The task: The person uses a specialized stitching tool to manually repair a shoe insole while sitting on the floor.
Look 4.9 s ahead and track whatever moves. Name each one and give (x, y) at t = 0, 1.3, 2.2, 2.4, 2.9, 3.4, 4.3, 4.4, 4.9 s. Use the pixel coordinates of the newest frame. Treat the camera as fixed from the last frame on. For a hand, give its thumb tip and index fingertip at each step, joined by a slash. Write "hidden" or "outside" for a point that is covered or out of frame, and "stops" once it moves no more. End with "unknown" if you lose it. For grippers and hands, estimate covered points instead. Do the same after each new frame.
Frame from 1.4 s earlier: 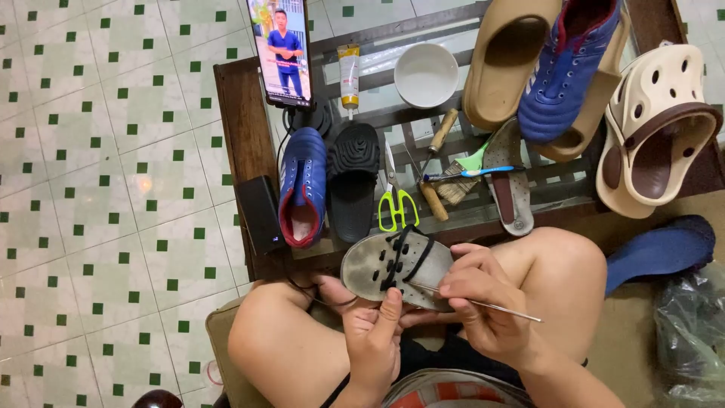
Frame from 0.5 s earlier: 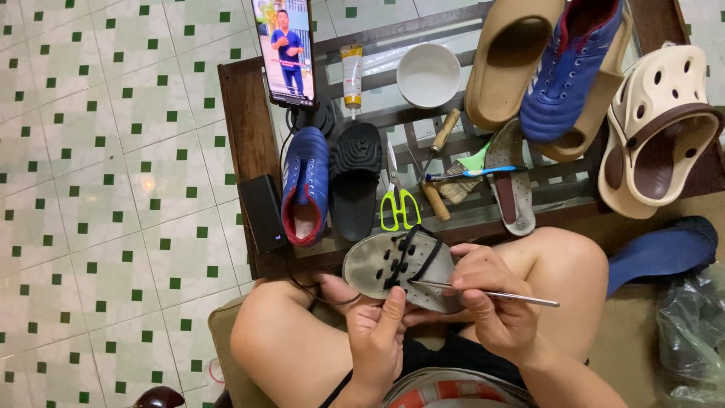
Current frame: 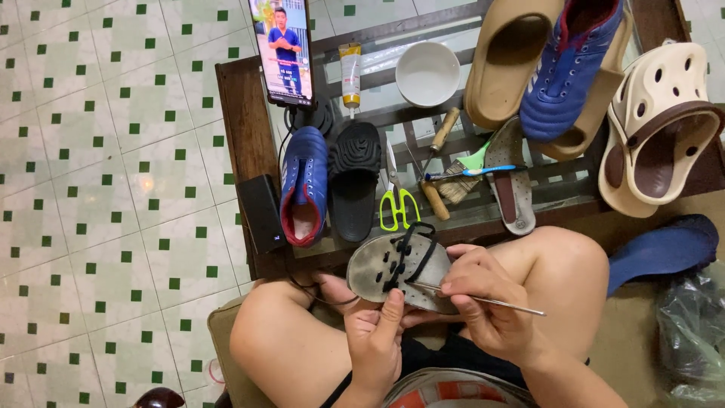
left hand: (396, 297)/(399, 273) (393, 294)/(410, 282) (393, 293)/(414, 284) (393, 291)/(409, 278) (394, 294)/(412, 284) (393, 294)/(411, 282) (389, 291)/(404, 286) (391, 291)/(409, 282) (392, 290)/(413, 281)
right hand: (450, 301)/(445, 294) (449, 302)/(444, 295) (458, 295)/(452, 292) (456, 299)/(449, 295) (466, 299)/(454, 292) (456, 307)/(448, 300) (463, 296)/(453, 286) (459, 297)/(449, 288) (454, 300)/(446, 293)

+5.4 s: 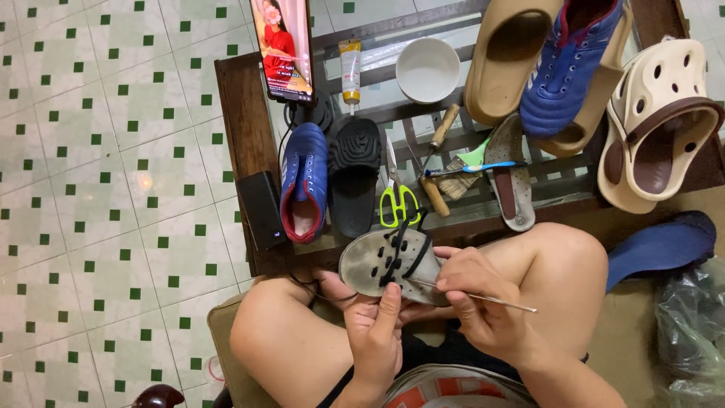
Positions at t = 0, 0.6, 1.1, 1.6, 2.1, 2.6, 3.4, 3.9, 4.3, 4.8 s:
right hand: (444, 295)/(439, 288) (455, 294)/(447, 288) (443, 295)/(438, 288) (458, 292)/(450, 285) (452, 294)/(445, 290) (452, 291)/(444, 284) (451, 295)/(444, 290) (459, 298)/(449, 288) (457, 300)/(449, 292) (447, 301)/(443, 295)

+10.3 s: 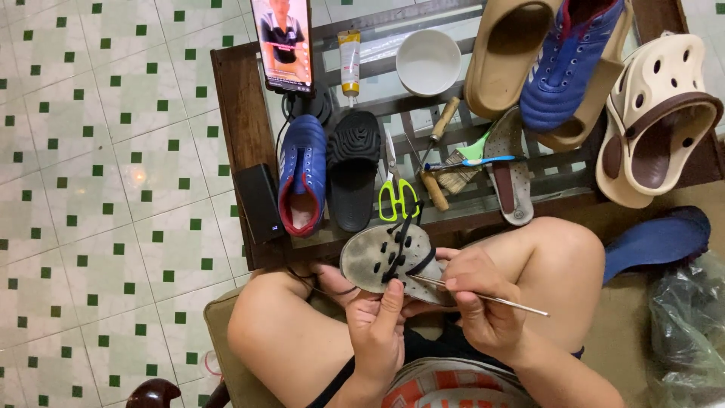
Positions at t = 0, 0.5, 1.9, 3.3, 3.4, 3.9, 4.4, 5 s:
long thin metal stitching tool: (478, 295) (486, 293) (482, 302) (481, 313) (481, 314) (473, 312) (477, 309) (476, 307)
left hand: (394, 286)/(412, 276) (393, 283)/(416, 278) (397, 288)/(423, 287) (394, 299)/(419, 287) (393, 300)/(419, 289) (393, 301)/(417, 293) (387, 297)/(412, 286) (386, 296)/(413, 288)
right hand: (453, 295)/(447, 287) (465, 295)/(454, 286) (470, 303)/(463, 291) (460, 310)/(455, 303) (458, 312)/(454, 305) (444, 310)/(442, 302) (454, 310)/(449, 299) (454, 308)/(446, 297)

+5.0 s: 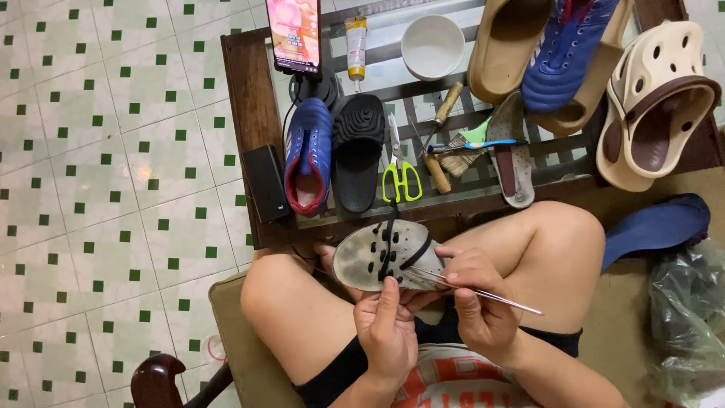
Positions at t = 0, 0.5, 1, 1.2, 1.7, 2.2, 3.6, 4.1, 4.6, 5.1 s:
left hand: (388, 282)/(414, 274) (391, 283)/(417, 274) (389, 284)/(414, 277) (393, 288)/(407, 273) (390, 282)/(416, 278) (389, 284)/(418, 283) (386, 278)/(401, 255) stops
right hand: (454, 291)/(446, 281) (452, 291)/(447, 284) (445, 291)/(441, 285) (438, 291)/(436, 284) (457, 289)/(450, 279) (450, 290)/(444, 282) (455, 291)/(449, 279) (451, 289)/(444, 283) (448, 292)/(443, 286) (459, 291)/(452, 282)

